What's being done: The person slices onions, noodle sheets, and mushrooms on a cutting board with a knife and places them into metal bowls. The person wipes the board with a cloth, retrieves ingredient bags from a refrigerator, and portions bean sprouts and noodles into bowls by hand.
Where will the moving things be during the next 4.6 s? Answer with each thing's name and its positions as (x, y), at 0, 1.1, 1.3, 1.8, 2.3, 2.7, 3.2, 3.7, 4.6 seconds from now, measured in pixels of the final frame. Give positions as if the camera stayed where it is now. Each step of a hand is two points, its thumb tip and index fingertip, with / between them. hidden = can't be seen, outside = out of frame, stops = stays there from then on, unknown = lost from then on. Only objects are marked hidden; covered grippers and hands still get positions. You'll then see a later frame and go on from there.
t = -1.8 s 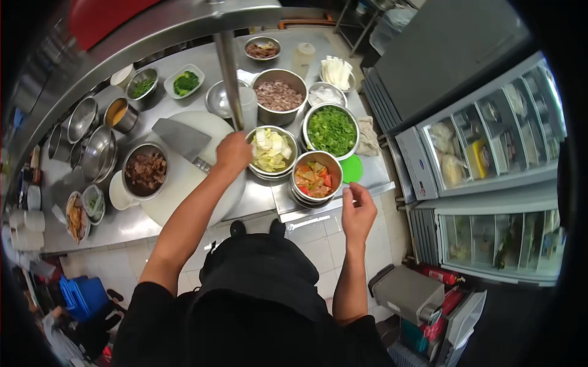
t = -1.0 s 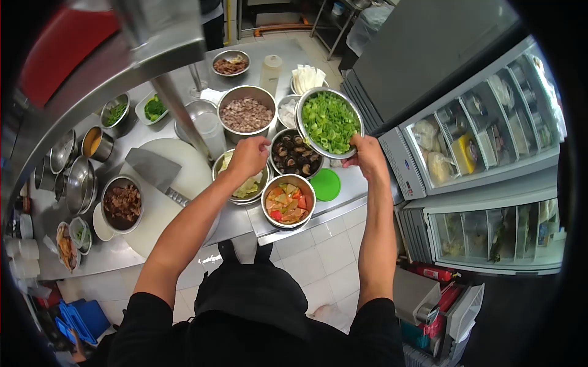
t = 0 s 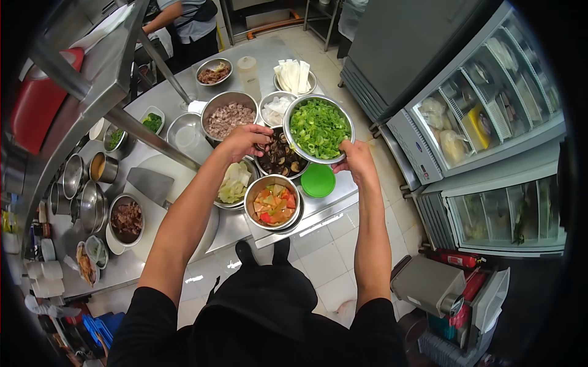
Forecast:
metal bowl of chopped greens: (319, 128) (284, 143) stops
steel cleaver: (152, 186) (152, 186) (152, 186) (153, 202) (172, 247) (178, 246) (167, 244) (167, 240) (168, 250)
handful of dark mushrooms: (261, 144) (159, 234) (146, 234) (171, 234) (170, 234) (170, 235) (172, 234) (164, 237) (161, 248)
left hand: (270, 142)/(272, 136) (166, 238)/(167, 231) (152, 239)/(153, 230) (169, 237)/(166, 229) (168, 237)/(167, 234) (167, 237)/(167, 235) (168, 235)/(169, 234) (165, 244)/(161, 237) (164, 252)/(160, 244)
right hand: (341, 145)/(334, 149) (321, 140)/(335, 146) (177, 224)/(179, 215) (163, 229)/(173, 229) (196, 269)/(203, 267) (201, 264)/(206, 259) (190, 263)/(194, 260) (188, 256)/(195, 257) (187, 266)/(194, 265)

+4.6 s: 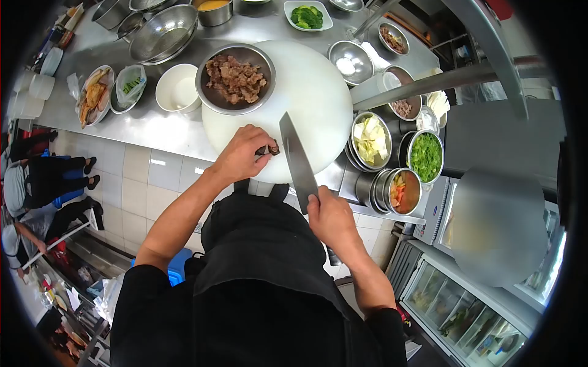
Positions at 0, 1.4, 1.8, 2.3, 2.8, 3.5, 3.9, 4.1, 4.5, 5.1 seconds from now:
steel cleaver: (299, 165) (289, 168) (280, 167) (274, 167) (278, 170) (269, 166) (262, 166) (259, 169) (257, 167) (292, 110)
handful of dark mushrooms: (268, 150) (258, 149) (258, 151) (255, 152) (255, 152) (267, 149) (270, 147) (268, 146) (270, 145) (273, 154)
left hand: (267, 156)/(273, 146) (260, 160)/(261, 143) (253, 153)/(258, 150) (253, 153)/(254, 152) (254, 154)/(255, 152) (246, 158)/(246, 157) (244, 158)/(246, 156) (243, 158)/(245, 156) (242, 160)/(243, 159) (270, 151)/(268, 95)
right hand: (313, 198)/(320, 201) (309, 206)/(316, 206) (298, 206)/(306, 205) (295, 208)/(301, 209) (297, 201)/(304, 201) (289, 210)/(296, 210) (287, 213)/(291, 213) (284, 211)/(290, 213) (283, 210)/(288, 212) (317, 154)/(305, 125)

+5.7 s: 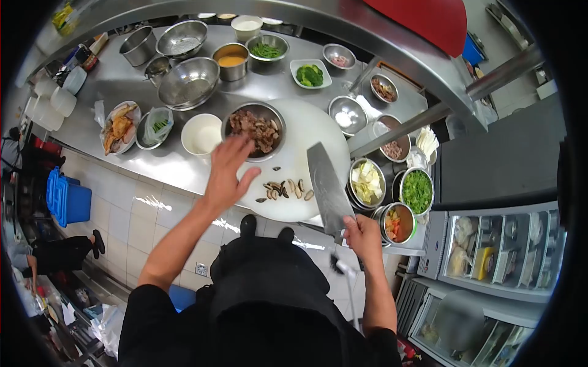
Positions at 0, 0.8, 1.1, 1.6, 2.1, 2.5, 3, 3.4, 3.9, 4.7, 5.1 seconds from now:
metal bowl of chopped greens: (417, 192) (417, 192) (417, 192) (417, 192) (413, 190) (420, 188) (445, 201) (414, 193) stops
steel cleaver: (328, 191) (295, 224) (324, 195) (318, 156) (310, 149) (310, 149) (310, 149) (310, 149) (310, 149) (301, 198) (299, 202)
left hand: (260, 174)/(251, 145) (292, 175)/(287, 156) (257, 101)/(260, 107) (270, 97)/(274, 88) (369, 181)/(368, 175) (396, 177)/(396, 172) (395, 195)/(399, 194) (393, 189)/(394, 186) (285, 192)/(288, 183) (282, 195)/(283, 192) (280, 196)/(281, 194)
right hand: (346, 219)/(348, 228) (302, 238)/(307, 251) (334, 231)/(334, 244) (313, 199)/(320, 177) (430, 200)/(434, 205) (435, 200)/(433, 197) (455, 215)/(453, 210) (428, 205)/(426, 201) (310, 204)/(320, 180) (325, 233)/(329, 233) (330, 233)/(332, 231)

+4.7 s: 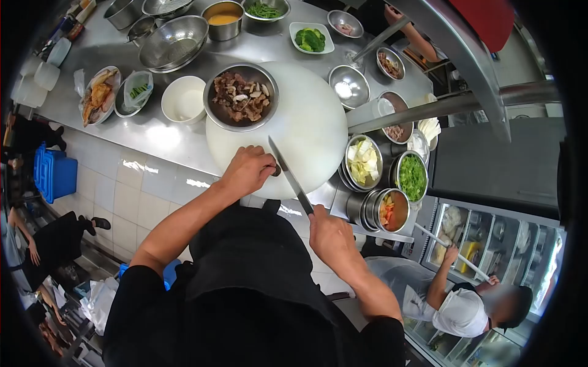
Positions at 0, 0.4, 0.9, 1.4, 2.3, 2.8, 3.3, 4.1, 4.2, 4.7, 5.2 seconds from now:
steel cleaver: (290, 176) (288, 180) (285, 181) (310, 184) (286, 150) (288, 138) (317, 133) (305, 122) (305, 121) (307, 122) (298, 119)
metal bowl of browned meat: (241, 96) (241, 96) (241, 96) (241, 96) (241, 96) (241, 96) (241, 96) (244, 82) (252, 60) (262, 46) (269, 45)
dark mushroom: (277, 170) (275, 170) (275, 167) (277, 162) (257, 96) hidden hidden hidden hidden hidden hidden
left hand: (270, 170)/(270, 167) (267, 171)/(269, 169) (265, 173)/(267, 173) (260, 172)/(260, 160) (250, 106)/(256, 92) (241, 110)/(239, 99) (233, 111)/(232, 104) (216, 90)/(212, 88) (223, 68)/(218, 68) (243, 52)/(244, 50) (245, 73)/(245, 61)
right hand: (315, 219)/(319, 220) (320, 219)/(323, 217) (314, 219)/(322, 219) (332, 203)/(335, 216) (303, 187)/(303, 200) (301, 175)/(302, 188) (321, 171)/(324, 175) (286, 180)/(296, 157) (286, 180)/(296, 157) (291, 180)/(301, 157) (275, 178)/(285, 155)

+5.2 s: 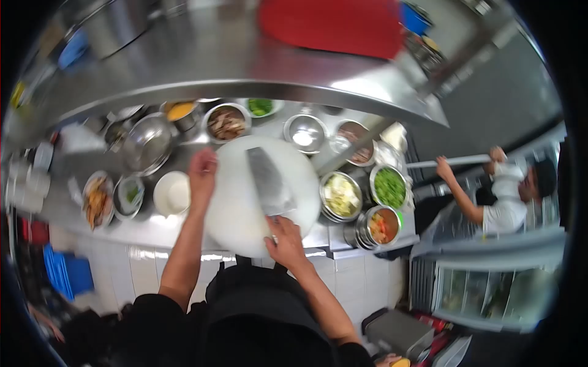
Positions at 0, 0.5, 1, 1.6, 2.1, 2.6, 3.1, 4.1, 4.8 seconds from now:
steel cleaver: (270, 183) (269, 192) (270, 190) (270, 190) (270, 190) (309, 207) (299, 241) (185, 288) (249, 277)
beige cloth: (408, 200) (408, 200) (408, 200) (428, 191) (240, 256) (243, 210) (176, 319) (191, 310) (204, 316)
left hand: (214, 161)/(211, 151) (119, 253)/(110, 253) (170, 267)/(169, 268) (263, 270)/(256, 249) (221, 249)/(233, 219) (259, 223)/(260, 212) (162, 317)/(170, 308) (164, 323)/(173, 304) (183, 330)/(190, 310)
right hand: (268, 239)/(269, 218) (262, 243)/(261, 221) (387, 240)/(387, 232) (434, 194)/(435, 191) (302, 235)/(304, 219) (318, 252)/(316, 245) (309, 257)/(314, 266) (209, 307)/(218, 307) (276, 289)/(275, 282)

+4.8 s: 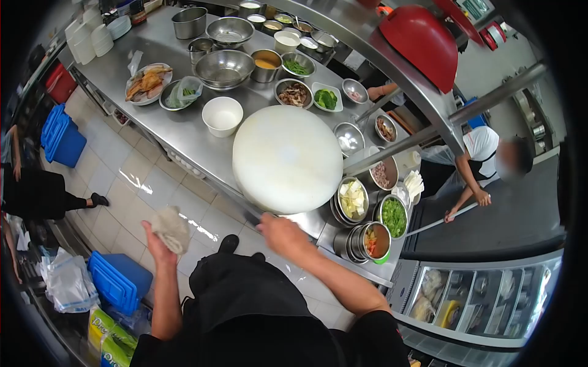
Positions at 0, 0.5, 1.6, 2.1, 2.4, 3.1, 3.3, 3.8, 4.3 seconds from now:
steel cleaver: (244, 211) (265, 220) (266, 171) (303, 148) (303, 148) hidden hidden hidden hidden
beige cloth: (171, 229) (173, 204) (161, 214) (219, 234) (251, 256) (393, 262) (390, 259) (390, 259) hidden
glass refrigerator door: (459, 353) (459, 353) (459, 353) (459, 353) (459, 353) (459, 353) (459, 353) (458, 363) (460, 336)
left hand: (145, 221)/(167, 209) (149, 191)/(164, 185) (146, 194)/(155, 201) (219, 232)/(216, 222) (263, 259)/(265, 248) (400, 299)/(411, 283) (420, 364)/(439, 350) outside/(451, 358) (443, 349)/(454, 340)
right hand: (266, 229)/(268, 223) (285, 243)/(290, 252) (277, 207)/(282, 204) (298, 216)/(302, 204) (302, 278)/(304, 269) (338, 358)/(341, 355) (357, 359)/(359, 356) (387, 342)/(391, 342) (397, 337)/(396, 339)

